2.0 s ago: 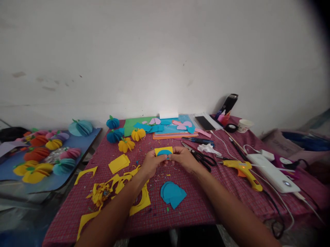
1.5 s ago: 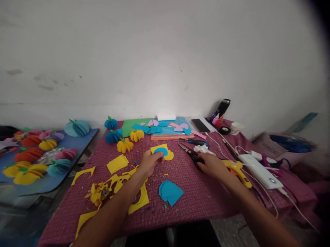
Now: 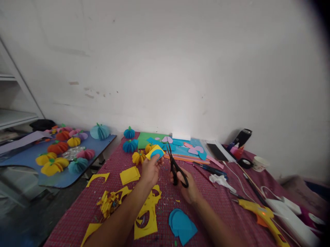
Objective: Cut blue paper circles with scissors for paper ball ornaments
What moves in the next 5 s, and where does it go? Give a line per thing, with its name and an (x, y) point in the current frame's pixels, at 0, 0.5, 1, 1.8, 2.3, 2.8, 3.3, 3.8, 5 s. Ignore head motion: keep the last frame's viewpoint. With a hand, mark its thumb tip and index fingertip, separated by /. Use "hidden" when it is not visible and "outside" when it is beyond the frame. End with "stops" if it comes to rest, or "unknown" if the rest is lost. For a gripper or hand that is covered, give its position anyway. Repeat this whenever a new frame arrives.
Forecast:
right hand: (176, 174)/(172, 171) (172, 177)/(169, 177) (170, 178)/(169, 177) (170, 178)/(170, 181) (172, 179)/(169, 175) (171, 179)/(170, 178) (170, 179)/(170, 179) (170, 179)/(170, 180) (173, 178)/(170, 175)

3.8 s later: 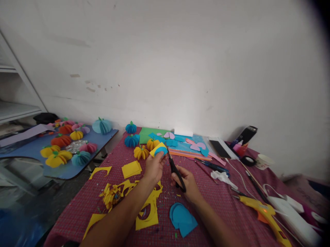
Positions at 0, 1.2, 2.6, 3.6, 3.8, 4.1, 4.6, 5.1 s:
right hand: (172, 174)/(172, 175) (175, 173)/(172, 170) (177, 173)/(174, 171) stops

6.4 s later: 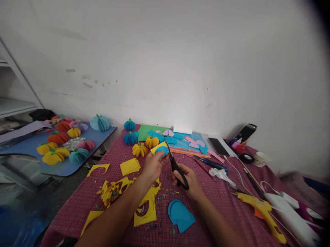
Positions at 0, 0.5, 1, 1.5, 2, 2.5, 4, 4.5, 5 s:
black-handled scissors: (175, 165) (176, 165) (177, 165) (178, 166) (180, 166) (182, 167) (184, 170) stops
yellow paper with blue circle template: (161, 150) (162, 150) (162, 150) (163, 150) (165, 153) (165, 155) (167, 157) stops
left hand: (165, 151)/(163, 148) (166, 152)/(164, 149) (166, 152)/(164, 149) (166, 152)/(165, 148) (170, 155)/(168, 152) (170, 156)/(168, 154) (171, 159)/(170, 158) stops
right hand: (175, 171)/(174, 173) (177, 172)/(174, 168) (178, 171)/(176, 170) (179, 171)/(176, 169) (183, 173)/(180, 171) (184, 174)/(180, 171) (186, 177)/(183, 175) (186, 177)/(182, 173) (187, 180)/(183, 176)

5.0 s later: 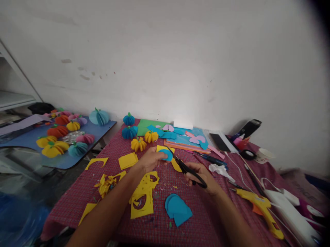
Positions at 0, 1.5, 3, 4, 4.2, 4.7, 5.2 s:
black-handled scissors: (183, 167) (183, 168) (185, 172) (185, 172) (185, 172) (187, 173) (189, 175)
yellow paper with blue circle template: (165, 154) (166, 157) (167, 162) (167, 162) (167, 162) (167, 164) (167, 166)
left hand: (169, 156)/(168, 154) (169, 160)/(170, 156) (169, 166)/(170, 163) (169, 166)/(170, 163) (169, 167)/(170, 164) (169, 168)/(169, 166) (168, 170)/(170, 168)
right hand: (185, 175)/(182, 171) (186, 176)/(181, 172) (187, 179)/(181, 173) (188, 179)/(182, 174) (188, 180)/(182, 174) (189, 181)/(183, 175) (190, 183)/(184, 177)

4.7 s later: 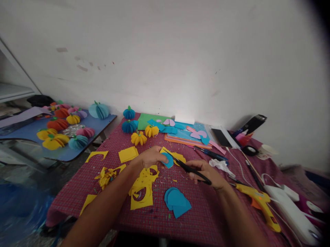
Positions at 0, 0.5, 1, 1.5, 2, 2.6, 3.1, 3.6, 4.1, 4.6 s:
black-handled scissors: (187, 167) (189, 170) (190, 173) (191, 173) (192, 175) (198, 156) (196, 160) (201, 161) (201, 161) (196, 159)
yellow paper with blue circle template: (167, 158) (167, 160) (167, 163) (167, 164) (167, 166) (166, 158) (168, 155) (171, 160) (172, 154) (171, 152)
left hand: (169, 163)/(169, 160) (168, 164)/(170, 163) (168, 168)/(169, 166) (167, 168)/(168, 166) (167, 171)/(167, 169) (168, 162)/(168, 160) (170, 159)/(171, 157) (171, 166)/(171, 164) (173, 156)/(173, 154) (172, 153)/(173, 150)
right hand: (189, 176)/(183, 170) (190, 177)/(184, 171) (191, 179)/(185, 173) (191, 180)/(184, 173) (191, 182)/(183, 174) (199, 165)/(200, 161) (199, 163)/(200, 166) (177, 164)/(175, 164) (181, 161)/(179, 156) (199, 170)/(200, 164)

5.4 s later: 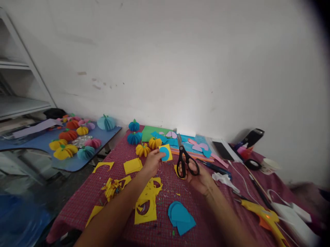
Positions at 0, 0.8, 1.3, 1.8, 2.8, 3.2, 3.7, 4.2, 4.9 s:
black-handled scissors: (184, 157) (179, 168) (180, 168) (180, 167) (181, 168) (182, 168) stops
yellow paper with blue circle template: (165, 153) (160, 148) (164, 151) (169, 156) (170, 159) stops
left hand: (167, 154)/(166, 152) (161, 149)/(160, 148) (166, 152)/(164, 152) (170, 158)/(170, 157) (169, 160)/(170, 160) stops
right hand: (190, 165)/(184, 160) (182, 174)/(177, 171) (183, 173)/(178, 170) (182, 172)/(178, 169) (184, 174)/(179, 169) stops

